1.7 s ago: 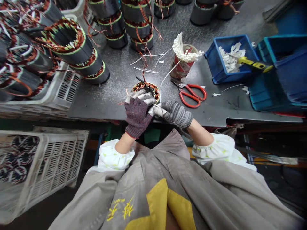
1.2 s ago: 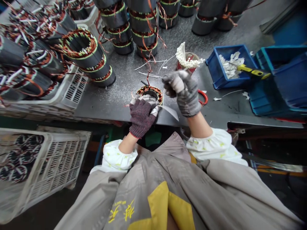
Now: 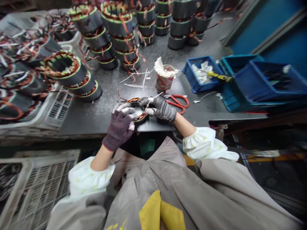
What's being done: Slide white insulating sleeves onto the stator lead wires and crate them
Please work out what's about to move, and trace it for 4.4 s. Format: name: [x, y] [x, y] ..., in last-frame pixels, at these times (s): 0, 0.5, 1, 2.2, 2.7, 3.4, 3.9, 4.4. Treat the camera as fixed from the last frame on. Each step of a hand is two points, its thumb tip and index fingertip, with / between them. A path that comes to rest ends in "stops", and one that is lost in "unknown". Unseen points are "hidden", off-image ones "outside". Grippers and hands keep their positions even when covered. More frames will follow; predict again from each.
thin white sleeve: [155, 98] [151, 88] [151, 86] [153, 86] [153, 86] [153, 87] stops
thin white sleeve: [145, 79] [130, 79] [132, 79] stops
thin white sleeve: hidden hidden [152, 106] [147, 120] [147, 121] [149, 103] stops
left hand: [133, 123]/[137, 119] [139, 118]/[139, 114] [140, 117]/[140, 113] [140, 117]/[139, 113] [139, 117]/[138, 113] [142, 112]/[142, 109] [142, 115]/[143, 110] [142, 116]/[143, 111]
right hand: [145, 110]/[143, 108] [174, 70]/[174, 72] [162, 96]/[159, 97] [159, 132]/[153, 137] [157, 129]/[152, 134] [147, 112]/[149, 113] [146, 114]/[147, 114] [144, 114]/[145, 115]

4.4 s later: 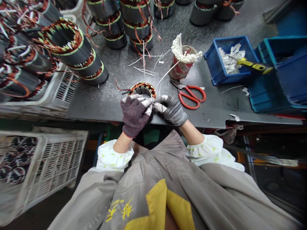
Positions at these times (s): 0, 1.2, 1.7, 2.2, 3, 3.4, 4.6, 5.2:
copper-wound stator: [142, 95] [155, 102] [157, 105] [153, 99] [152, 98] [152, 99] [128, 105] [48, 24]
red-handled scissors: [188, 95] [188, 95] [188, 95] [202, 96] [183, 105] [184, 106] [201, 94] [201, 94]
thin white sleeve: [166, 75] [192, 91] [184, 99] [180, 96] hidden hidden hidden hidden
thin white sleeve: [144, 62] [169, 74] [174, 77] [173, 73] [170, 71] hidden hidden hidden
thin white sleeve: [159, 93] hidden [166, 100] [153, 89] [153, 93] [156, 97] hidden hidden
left hand: [151, 106]/[152, 101] [154, 117]/[157, 114] [160, 114]/[158, 114] [151, 106]/[150, 103] [152, 107]/[151, 105] [147, 105]/[152, 105] [136, 115]/[129, 112] [77, 41]/[57, 36]
right hand: [153, 105]/[153, 105] [159, 103]/[159, 110] [185, 102]/[194, 95] [192, 104]/[192, 99] [175, 107]/[184, 101] [175, 109]/[183, 100] [153, 120]/[150, 109] [154, 116]/[151, 105]

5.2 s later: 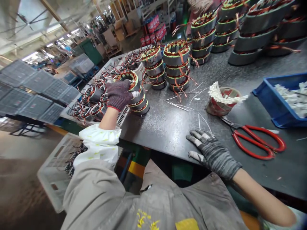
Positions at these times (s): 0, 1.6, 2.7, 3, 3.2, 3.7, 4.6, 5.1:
copper-wound stator: [129, 86] [131, 75] stops
copper-wound stator: [176, 53] [181, 64] [186, 132] [184, 130] stops
left hand: [139, 90]/[130, 90] [187, 70]/[177, 71] unknown
right hand: [189, 149]/[187, 136] [190, 145]/[187, 136] [211, 128]/[214, 119] [190, 144]/[193, 138] [184, 144]/[188, 139] unknown

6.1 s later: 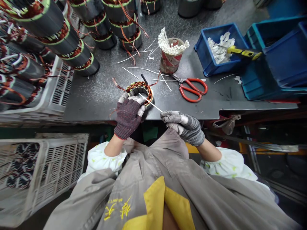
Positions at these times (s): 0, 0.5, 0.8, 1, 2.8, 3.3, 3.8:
thin white sleeve: [152, 103] [155, 103] [162, 102] [159, 111] [151, 108] [144, 94] [150, 102]
left hand: [144, 106]/[146, 100] [144, 107]/[146, 99] [145, 106]/[147, 100] [145, 106]/[147, 100] [143, 101]/[142, 93] [145, 98]/[140, 89] [144, 102]/[147, 96]
right hand: [167, 126]/[163, 121] [171, 120]/[167, 114] [174, 129]/[166, 124] [175, 138]/[162, 131] [159, 123]/[147, 122] [154, 120]/[143, 119] [148, 103]/[150, 101]

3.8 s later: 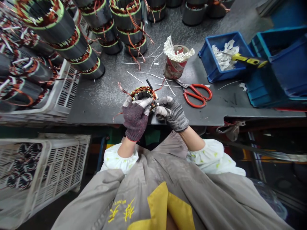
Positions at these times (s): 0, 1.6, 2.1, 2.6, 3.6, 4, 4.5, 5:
copper-wound stator: [143, 100] [143, 100] [142, 101] [151, 105] [148, 105] [145, 107] [146, 101] [146, 100]
thin white sleeve: hidden hidden hidden hidden hidden hidden [201, 56] [166, 112]
left hand: [148, 107]/[152, 101] [150, 111]/[151, 105] [149, 112]/[149, 104] [157, 119]/[157, 114] [149, 118]/[152, 114] [151, 119]/[154, 113] [150, 111]/[152, 106] [149, 112]/[151, 107]
right hand: [153, 108]/[155, 106] [148, 107]/[152, 111] [152, 108]/[153, 113] [160, 101]/[159, 109] [158, 107]/[156, 103] [185, 53]/[189, 53] [228, 41]/[218, 51] [174, 135]/[174, 136]

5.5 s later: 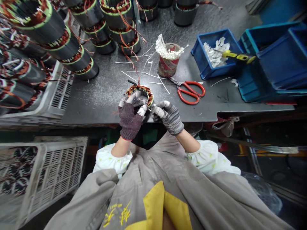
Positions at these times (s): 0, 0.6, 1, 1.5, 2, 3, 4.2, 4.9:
thin white sleeve: [149, 109] [151, 108] hidden hidden hidden [164, 78] [166, 85] [164, 74]
left hand: [143, 106]/[143, 98] [146, 109]/[148, 103] [147, 110]/[149, 101] [147, 110]/[149, 100] [146, 110]/[149, 102] [149, 118]/[152, 112] [143, 117]/[148, 111] [142, 108]/[145, 104]
right hand: [152, 107]/[153, 109] [150, 107]/[151, 108] [148, 107]/[149, 107] [149, 107]/[150, 108] [147, 107]/[149, 109] [153, 99]/[150, 102] [183, 40]/[183, 42] [162, 129]/[157, 131]

